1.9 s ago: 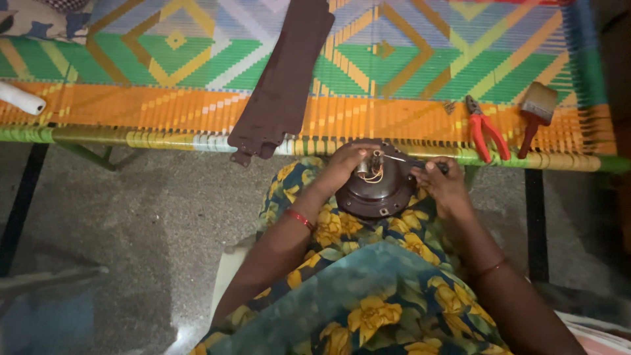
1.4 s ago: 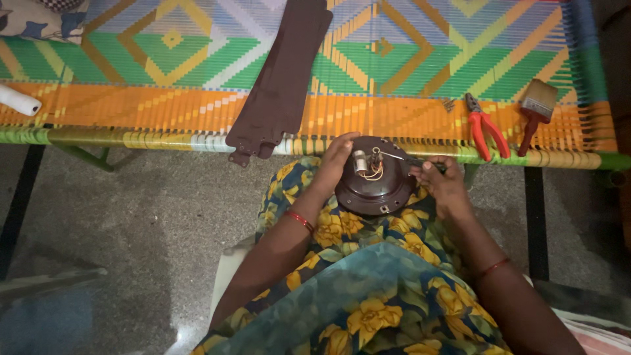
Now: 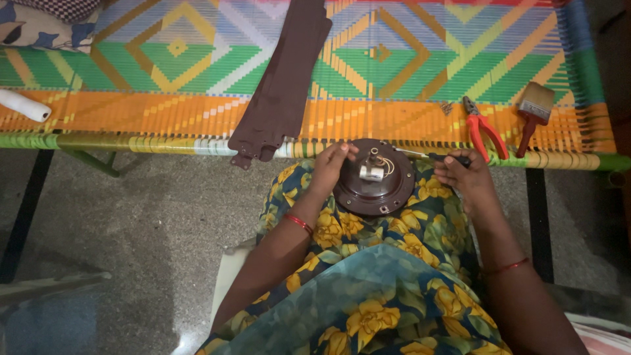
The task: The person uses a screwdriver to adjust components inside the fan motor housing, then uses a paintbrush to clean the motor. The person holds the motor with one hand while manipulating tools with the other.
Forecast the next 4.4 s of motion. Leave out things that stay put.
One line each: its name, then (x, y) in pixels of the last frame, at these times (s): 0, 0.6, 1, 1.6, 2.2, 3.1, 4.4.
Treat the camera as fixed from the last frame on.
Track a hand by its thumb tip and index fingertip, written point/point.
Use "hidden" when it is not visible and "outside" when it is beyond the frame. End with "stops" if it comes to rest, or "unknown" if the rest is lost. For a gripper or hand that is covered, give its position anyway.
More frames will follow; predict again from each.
round brown fan motor housing: (374, 178) (375, 177) (380, 176) (382, 177) (381, 180) (379, 171) (380, 163)
black-handled screwdriver: (434, 157) (443, 156) (460, 144) (443, 138) stops
left hand: (346, 145)/(356, 151) (356, 154)/(362, 146) (354, 149)/(358, 138) (357, 148)/(360, 142) (353, 150)/(346, 144) (351, 146)/(345, 135) (345, 158)/(341, 138)
right hand: (448, 157)/(452, 156) (448, 158)/(452, 154) (470, 150)/(472, 148) (448, 148)/(452, 143) (411, 159)/(412, 153) (407, 153)/(407, 144) (549, 149)/(548, 130)

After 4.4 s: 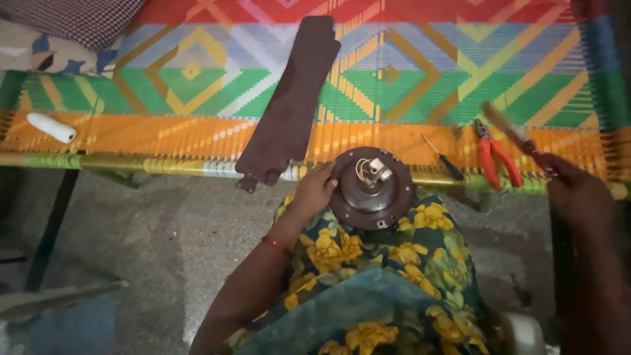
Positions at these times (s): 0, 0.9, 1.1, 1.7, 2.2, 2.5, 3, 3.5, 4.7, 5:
round brown fan motor housing: (371, 188) (362, 190) (362, 192) (365, 193) (367, 192) (368, 191) (370, 191) (368, 191) (375, 203) (373, 192)
red-handled paintbrush: (524, 142) (435, 197) (404, 216) (387, 221) (413, 198) (434, 177) (413, 188) (410, 206) (307, 173) (341, 143)
left hand: (335, 182)/(332, 162) (331, 185)/(330, 160) (332, 180)/(333, 159) (336, 180)/(337, 158) (338, 181)/(341, 158) (338, 180)/(340, 157) (340, 181)/(340, 158) (338, 181)/(339, 159) (339, 183)/(340, 173) (341, 181)/(340, 170)
right hand: (548, 180)/(547, 160) (471, 218)/(458, 200) (448, 241)/(433, 221) (426, 252)/(414, 229) (447, 224)/(440, 207) (465, 200)/(453, 183) (464, 203)/(439, 188) (434, 239)/(431, 226) (306, 191)/(314, 173) (322, 131)/(335, 113)

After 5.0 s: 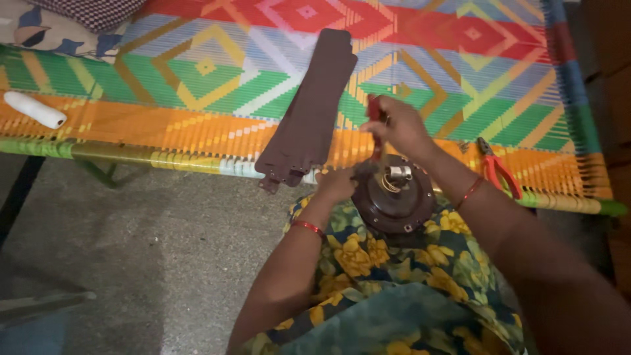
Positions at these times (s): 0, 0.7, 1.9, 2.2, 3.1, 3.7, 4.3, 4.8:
round brown fan motor housing: (392, 194) (398, 192) (396, 206) (415, 202) (390, 193) stops
red-handled paintbrush: (378, 143) (459, 159) (453, 187) (452, 181) (450, 174) (452, 163) (439, 154) (418, 139)
left hand: (356, 184)/(353, 174) (368, 174)/(370, 158) (514, 308)/(523, 284) (409, 184)/(424, 164) (355, 192)/(349, 170) (354, 192)/(346, 169) (340, 185)/(347, 172) (342, 176)/(346, 159)
right hand: (360, 130)/(372, 114) (465, 125)/(471, 135) (488, 172)/(486, 166) (488, 171)/(486, 166) (483, 162)/(483, 161) (468, 169)/(475, 163) (458, 160)/(465, 154) (419, 144)/(421, 140)

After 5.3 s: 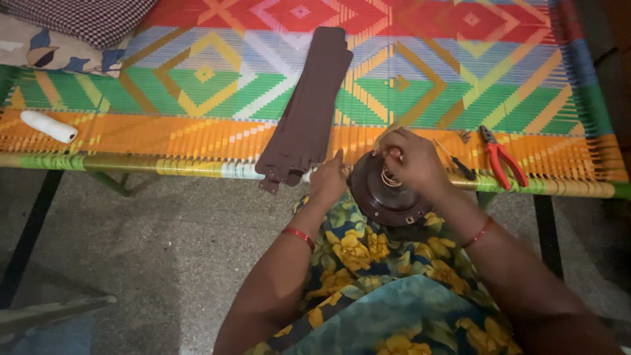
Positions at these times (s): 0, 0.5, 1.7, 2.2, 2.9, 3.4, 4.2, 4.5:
round brown fan motor housing: (389, 189) (393, 188) (387, 186) (387, 185) (384, 173) (376, 168) stops
red-handled paintbrush: (392, 150) (384, 162) (448, 188) (460, 186) (473, 182) (478, 171) (446, 180) (441, 184)
left hand: (345, 170)/(340, 151) (340, 169)/(338, 148) (350, 185)/(348, 164) (355, 188)/(346, 161) (352, 177)/(340, 161) (349, 177)/(334, 159) (350, 177)/(336, 155) (349, 178)/(337, 154)
right hand: (386, 155)/(387, 151) (389, 169)/(385, 164) (461, 190)/(457, 187) (469, 190)/(464, 183) (505, 181)/(501, 174) (515, 184)/(512, 176) (466, 182)/(466, 176) (468, 186)/(467, 180)

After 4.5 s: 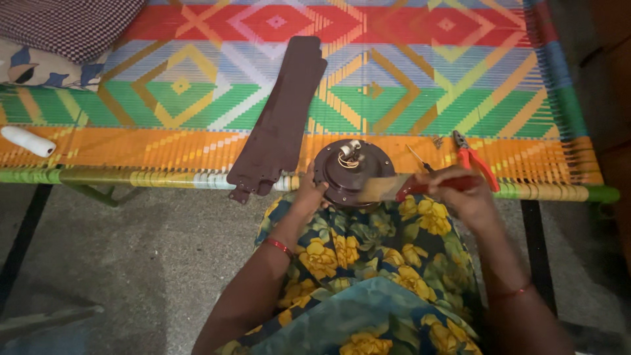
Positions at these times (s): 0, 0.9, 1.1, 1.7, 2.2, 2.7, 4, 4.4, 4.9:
round brown fan motor housing: (354, 173) (352, 172) (351, 170) (338, 155) (346, 157) (351, 156) (364, 187) (362, 194) (365, 203)
red-handled paintbrush: (406, 187) (405, 174) (410, 175) (416, 174) (444, 164) (449, 162) (470, 203) (436, 206) (430, 216)
left hand: (326, 183)/(315, 160) (325, 183)/(313, 160) (325, 183)/(312, 160) (322, 182)/(312, 164) (333, 165)/(314, 156) (343, 164)/(336, 161) (327, 176)/(329, 174) (327, 176)/(324, 177) (332, 175)/(330, 178)
right hand: (432, 189)/(431, 183) (423, 185)/(424, 180) (422, 186)/(422, 180) (442, 176)/(445, 170) (475, 169)/(479, 164) (475, 170)/(480, 164) (504, 154)/(499, 154) (406, 167)/(405, 169) (403, 184)/(397, 181)

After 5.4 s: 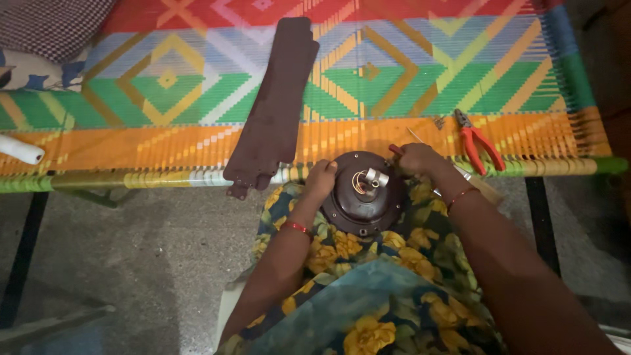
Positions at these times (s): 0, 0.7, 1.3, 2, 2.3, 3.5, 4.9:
round brown fan motor housing: (363, 193) (365, 195) (365, 185) (367, 186) (373, 185) stops
red-handled paintbrush: (457, 177) (476, 177) (433, 162) (435, 154) (448, 153) (434, 180) (361, 179)
right hand: (397, 169)/(399, 165) (456, 143)/(468, 140) (472, 145)/(468, 145) (449, 172)/(443, 164) (463, 168)/(457, 163) (452, 170)/(445, 168) (372, 199)/(367, 189)

